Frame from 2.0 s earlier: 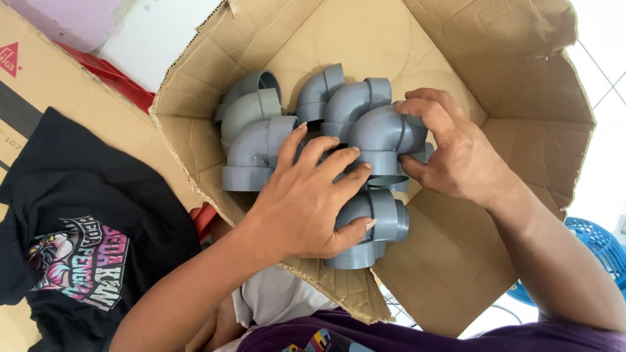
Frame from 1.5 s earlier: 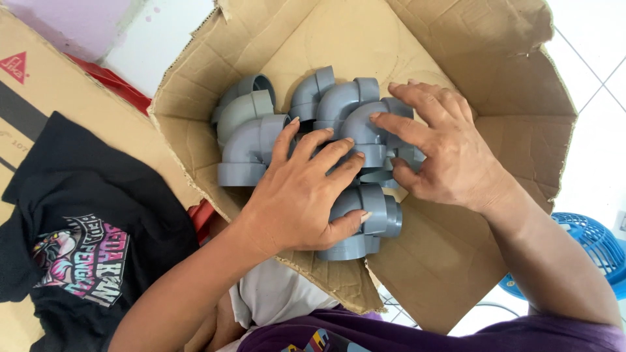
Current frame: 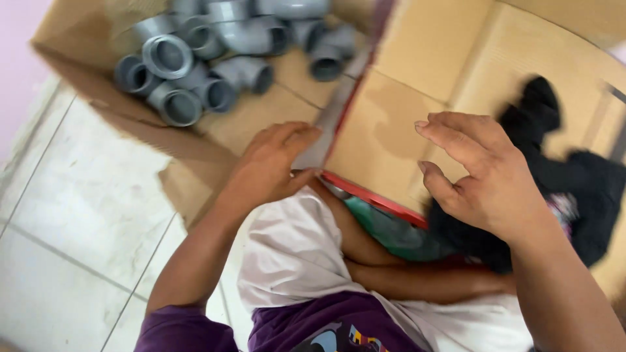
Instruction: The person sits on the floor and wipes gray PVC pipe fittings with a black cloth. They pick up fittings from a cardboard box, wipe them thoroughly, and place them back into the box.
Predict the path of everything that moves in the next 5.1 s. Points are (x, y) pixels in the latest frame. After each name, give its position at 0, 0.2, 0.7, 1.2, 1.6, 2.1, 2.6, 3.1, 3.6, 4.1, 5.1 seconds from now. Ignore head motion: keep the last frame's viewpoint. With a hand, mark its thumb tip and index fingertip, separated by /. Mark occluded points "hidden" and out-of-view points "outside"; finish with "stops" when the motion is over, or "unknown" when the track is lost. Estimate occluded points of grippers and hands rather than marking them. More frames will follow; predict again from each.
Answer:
gray PVC elbow fitting: (331, 51) (331, 51) (331, 51) (334, 52) (377, 76) (449, 170) (463, 178) (455, 176) (453, 174) (459, 183) (453, 184)
black printed T-shirt cloth: (543, 191) (543, 191) (543, 191) (543, 191) (543, 191) (543, 191) (568, 209) (562, 209) (560, 202) (561, 208) (555, 206)
left hand: (315, 173)/(319, 131) (287, 127)/(269, 81) (326, 67)/(299, 48) (331, 71)/(305, 47) (370, 123)/(339, 75) (463, 204)/(437, 164) (472, 208)/(481, 169) (469, 202)/(476, 174) (468, 201)/(476, 176) (467, 212)/(481, 188) (470, 212)/(475, 183)
right hand: (429, 158)/(421, 129) (365, 103)/(354, 66) (347, 61)/(346, 17) (345, 67)/(346, 29) (388, 111)/(396, 56) (450, 222)/(513, 177) (549, 202)/(581, 183) (510, 188)/(507, 183) (495, 191)/(491, 192) (472, 218)/(469, 216) (487, 203)/(489, 198)

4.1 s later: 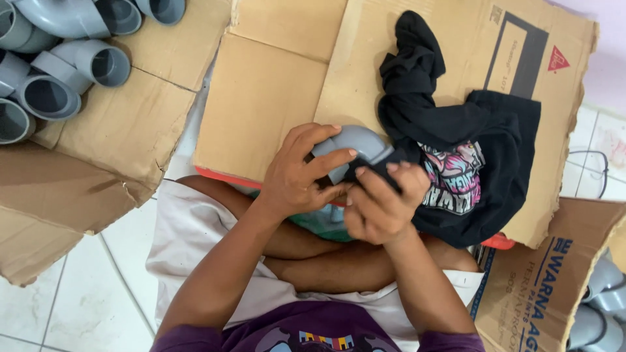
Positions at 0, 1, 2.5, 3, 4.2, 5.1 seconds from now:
left hand: (357, 184)/(356, 153) (364, 182)/(352, 148) (366, 185)/(356, 154) (367, 187)/(357, 158) (361, 185)/(353, 159) (359, 200)/(357, 169)
right hand: (354, 192)/(354, 189) (372, 169)/(374, 162) (394, 160)/(404, 166) (371, 160)/(383, 167) (354, 181)/(376, 173) (345, 200)/(355, 189)

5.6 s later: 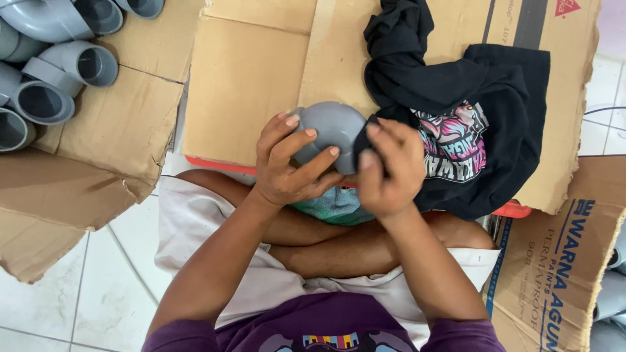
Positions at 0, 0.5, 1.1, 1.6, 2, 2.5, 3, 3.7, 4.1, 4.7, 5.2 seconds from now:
gray PVC elbow fitting: (331, 132) (333, 134) (335, 134) (333, 135) (334, 134) (339, 146) (334, 141) stops
black printed T-shirt cloth: (460, 117) (462, 124) (466, 123) (462, 122) (468, 122) (461, 126) (453, 127) (453, 126) (448, 127) stops
left hand: (347, 167)/(341, 151) (349, 169)/(346, 153) (355, 174)/(355, 151) (354, 169)/(350, 146) (350, 175)/(345, 150) (353, 183)/(353, 156) (341, 176)/(348, 150) (355, 182)/(351, 154) (340, 185)/(346, 152) (350, 186)/(351, 156) (354, 177)/(348, 145)
right hand: (369, 156)/(369, 130) (380, 138)/(378, 122) (370, 155)/(376, 133) (357, 166)/(363, 144) (365, 172)/(374, 143) (378, 161)/(376, 143) (337, 171)/(348, 163) (358, 171)/(365, 158) (337, 167)/(359, 154) (383, 144)/(390, 141) (359, 175)/(369, 153)

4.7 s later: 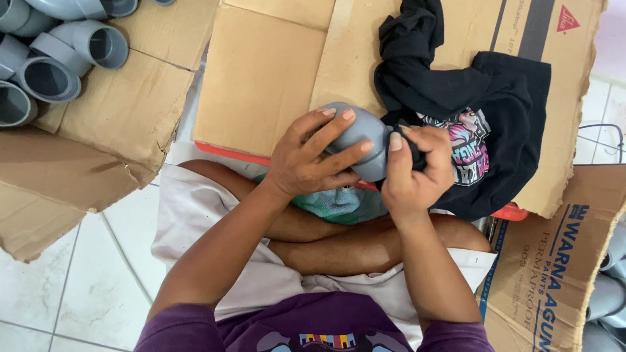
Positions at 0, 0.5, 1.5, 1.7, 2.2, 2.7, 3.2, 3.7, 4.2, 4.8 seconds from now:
gray PVC elbow fitting: (355, 137) (353, 134) (357, 136) (351, 133) (351, 135) (349, 127) (352, 125) (351, 125) (354, 132) (348, 121)
left hand: (366, 174)/(371, 144) (369, 167)/(368, 133) (369, 164)/(370, 136) (362, 157)/(365, 133) (361, 173)/(367, 141) (362, 165)/(370, 141) (364, 168)/(368, 139) (363, 177)/(367, 144) (371, 186)/(363, 137) (359, 187)/(364, 154)
right hand: (400, 136)/(407, 133) (376, 163)/(387, 143) (405, 156)/(402, 139) (360, 179)/(386, 147) (382, 207)/(395, 135) (368, 166)/(383, 156) (354, 168)/(376, 145) (351, 174)/(368, 156) (402, 145)/(390, 126) (366, 170)/(372, 153)

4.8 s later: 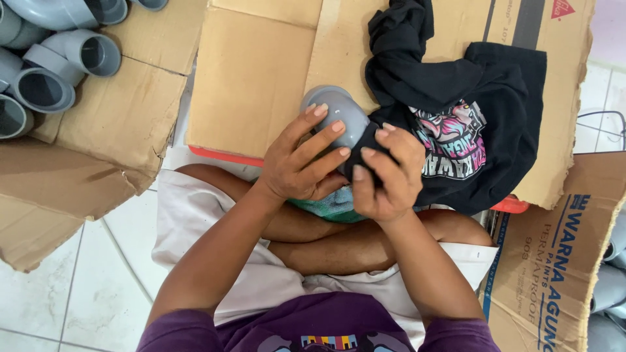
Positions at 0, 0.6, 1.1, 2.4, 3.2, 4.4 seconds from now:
left hand: (352, 185)/(354, 152) (352, 179)/(354, 153) (349, 176)/(342, 148) (353, 177)/(338, 142) (353, 169)/(344, 134) (352, 161)/(330, 130)
right hand: (357, 168)/(362, 150) (354, 173)/(362, 155) (339, 176)/(342, 161) (387, 147)/(380, 123) (366, 176)/(372, 143) (382, 111)/(375, 108)

